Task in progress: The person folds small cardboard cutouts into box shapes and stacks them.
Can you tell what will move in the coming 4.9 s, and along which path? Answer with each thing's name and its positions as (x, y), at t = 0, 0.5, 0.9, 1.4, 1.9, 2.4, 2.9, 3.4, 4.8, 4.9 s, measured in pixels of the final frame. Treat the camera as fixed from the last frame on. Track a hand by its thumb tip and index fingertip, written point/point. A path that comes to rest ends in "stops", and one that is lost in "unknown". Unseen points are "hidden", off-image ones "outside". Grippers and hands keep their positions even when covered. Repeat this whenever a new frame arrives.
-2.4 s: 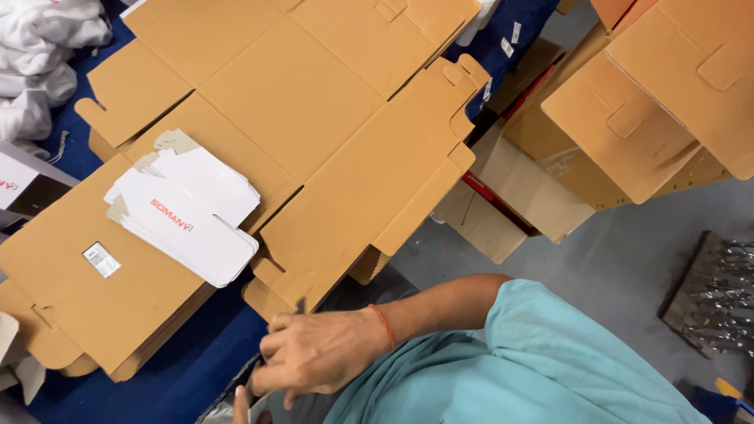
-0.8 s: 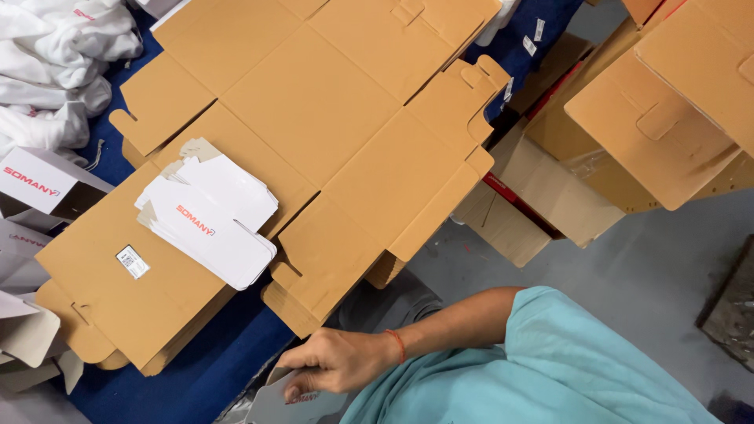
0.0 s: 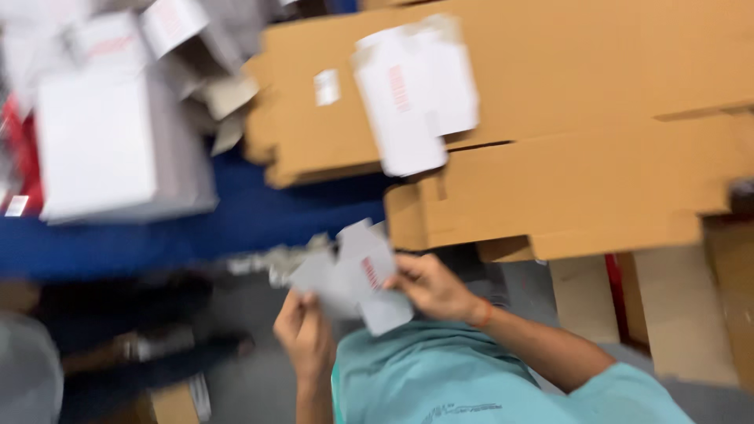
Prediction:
small white SOMANY box: (351, 278) (314, 278) (346, 290) (342, 286) (333, 291) (323, 301) (316, 294) (308, 272) (315, 290) (314, 291)
left hand: (310, 297)/(318, 304) (367, 309)/(265, 265) (346, 319)/(287, 262) (333, 308)/(317, 255) (352, 319)/(294, 270) (331, 318)/(304, 283) (321, 302)/(301, 281) (309, 273)/(290, 259) (297, 296)/(286, 268) (300, 294)/(289, 267)
right hand: (388, 281)/(377, 275) (356, 328)/(332, 275) (378, 279)/(358, 247) (360, 311)/(344, 252) (342, 320)/(345, 263) (335, 308)/(330, 303) (328, 293)/(315, 269) (323, 268)/(311, 238) (325, 287)/(317, 258) (325, 286)/(319, 258)

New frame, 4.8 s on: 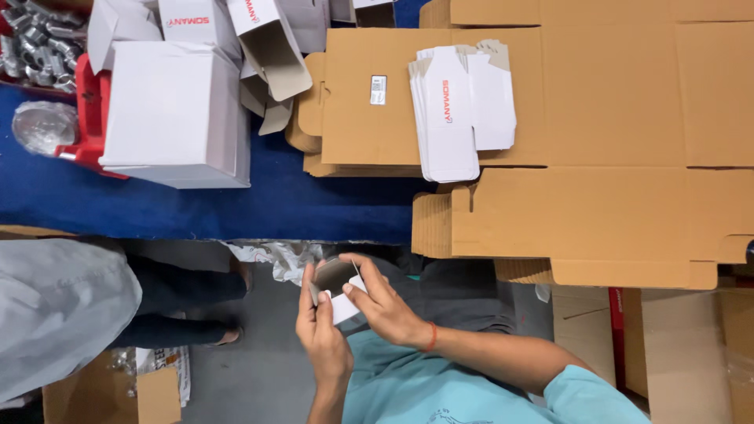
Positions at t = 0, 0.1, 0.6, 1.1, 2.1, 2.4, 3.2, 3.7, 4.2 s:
small white SOMANY box: (339, 290) (339, 290) (346, 292) (353, 293) (365, 296) (366, 299) (339, 287) (331, 317) (329, 312)
left hand: (322, 293)/(314, 265) (324, 292)/(316, 265) (311, 300)/(312, 270) (334, 284)/(318, 260) (339, 277)/(333, 260) (336, 268)/(333, 252) (364, 295)/(316, 262) (372, 324)/(348, 290) (374, 319)/(346, 289)
right hand: (350, 288)/(345, 259) (350, 288)/(346, 261) (352, 288)/(346, 260) (360, 300)/(350, 264) (369, 300)/(349, 275) (370, 298)/(353, 276) (386, 271)/(384, 278) (372, 310)/(379, 294) (371, 295)/(374, 282)

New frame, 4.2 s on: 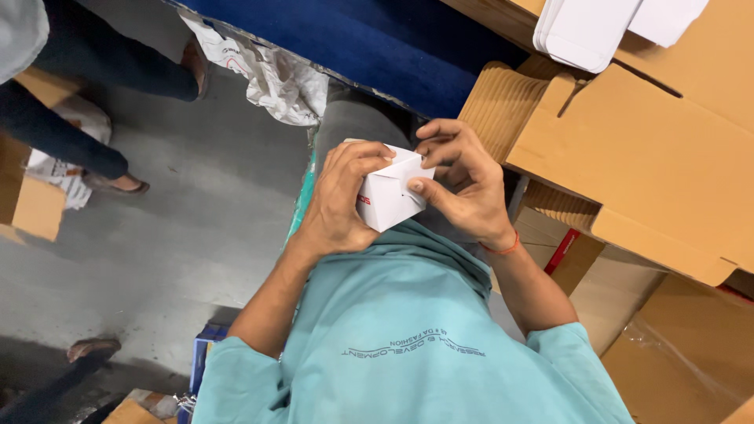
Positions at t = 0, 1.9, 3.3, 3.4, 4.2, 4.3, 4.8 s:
small white SOMANY box: outside outside outside outside (491, 75) (491, 97) (440, 152)
right hand: (411, 184)/(421, 170) (443, 180)/(446, 141) (574, 26)/outside (596, 7)/outside (560, 128)/(608, 100) (573, 138)/(653, 108) (502, 151)/(519, 149)

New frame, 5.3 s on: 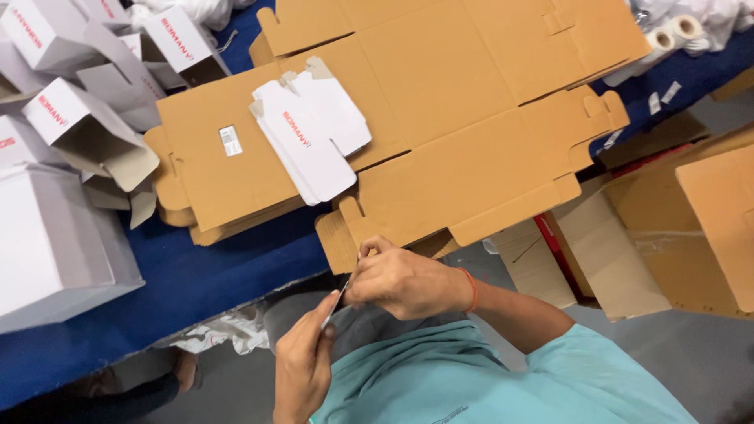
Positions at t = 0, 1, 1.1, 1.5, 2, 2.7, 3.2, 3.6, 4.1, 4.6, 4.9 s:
small white SOMANY box: (339, 302) (322, 313) (317, 316) (317, 322) (273, 318) (286, 356) (259, 332) (270, 346) (267, 347) (262, 326) (259, 324)
left hand: (330, 328)/(331, 293) (300, 339)/(300, 329) (297, 338)/(301, 336) (274, 348)/(285, 353) (327, 336)/(223, 325) (295, 378)/(246, 317) (292, 366)/(234, 328) (297, 362)/(253, 339) (276, 355)/(251, 357) (266, 323)/(246, 325) (264, 320)/(244, 324)
right hand: (365, 301)/(354, 308) (343, 301)/(338, 294) (345, 300)/(345, 301) (342, 296)/(345, 302) (336, 325)/(310, 293) (333, 364)/(293, 299) (306, 344)/(283, 300) (302, 357)/(291, 334) (296, 349)/(289, 331) (277, 318)/(273, 304) (280, 313)/(274, 301)

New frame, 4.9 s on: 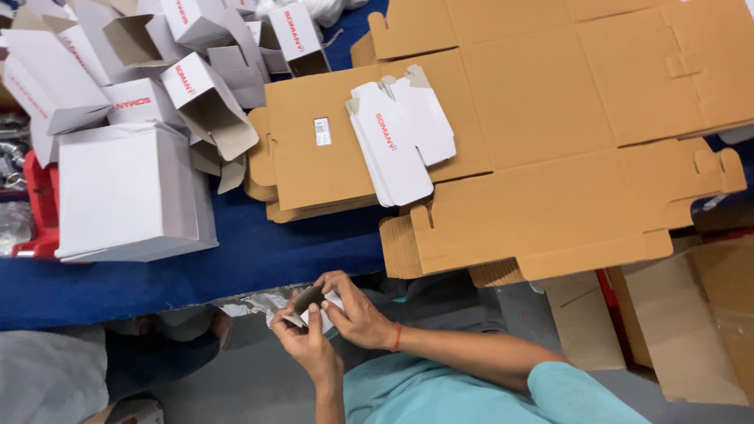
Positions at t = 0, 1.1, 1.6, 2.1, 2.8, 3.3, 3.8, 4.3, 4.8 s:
small white SOMANY box: (311, 310) (331, 338) (327, 339) (335, 339) (344, 342) (329, 321) (343, 338) (352, 331) (360, 329)
left hand: (311, 308)/(293, 308) (301, 344)/(299, 310) (323, 335)/(305, 314) (313, 333)/(315, 318) (320, 328)/(323, 317) (356, 334)/(306, 305) (359, 352)/(325, 319) (367, 342)/(337, 308) (370, 346)/(344, 307)
right hand: (328, 304)/(325, 292) (339, 328)/(333, 308) (339, 340)/(330, 320) (342, 325)/(326, 305) (345, 331)/(326, 311) (366, 311)/(352, 301) (351, 328)/(358, 317) (358, 313)/(368, 305) (360, 324)/(364, 318)

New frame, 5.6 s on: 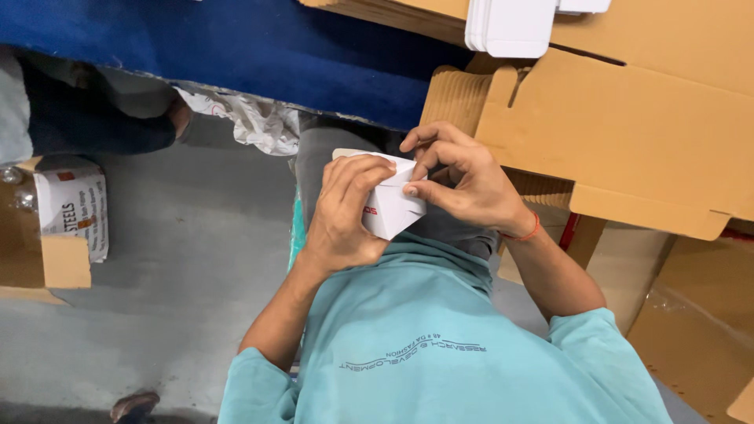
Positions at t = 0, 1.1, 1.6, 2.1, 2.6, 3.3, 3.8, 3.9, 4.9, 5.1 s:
small white SOMANY box: (386, 196) (409, 185) (259, 75) outside outside hidden hidden hidden hidden hidden
flat white SOMANY cutout: (524, 20) (524, 20) (524, 20) (524, 20) (524, 20) (524, 20) (560, 3) outside outside outside
left hand: (395, 216)/(390, 171) (396, 209)/(391, 159) (302, 104)/(228, 15) unknown
right hand: (409, 192)/(417, 185) (416, 194)/(411, 150) (497, 150)/(496, 126) (559, 100)/(599, 62) (577, 89)/(625, 54) (528, 32)/outside (550, 41)/(621, 7) (565, 32)/(627, 7) outside outside

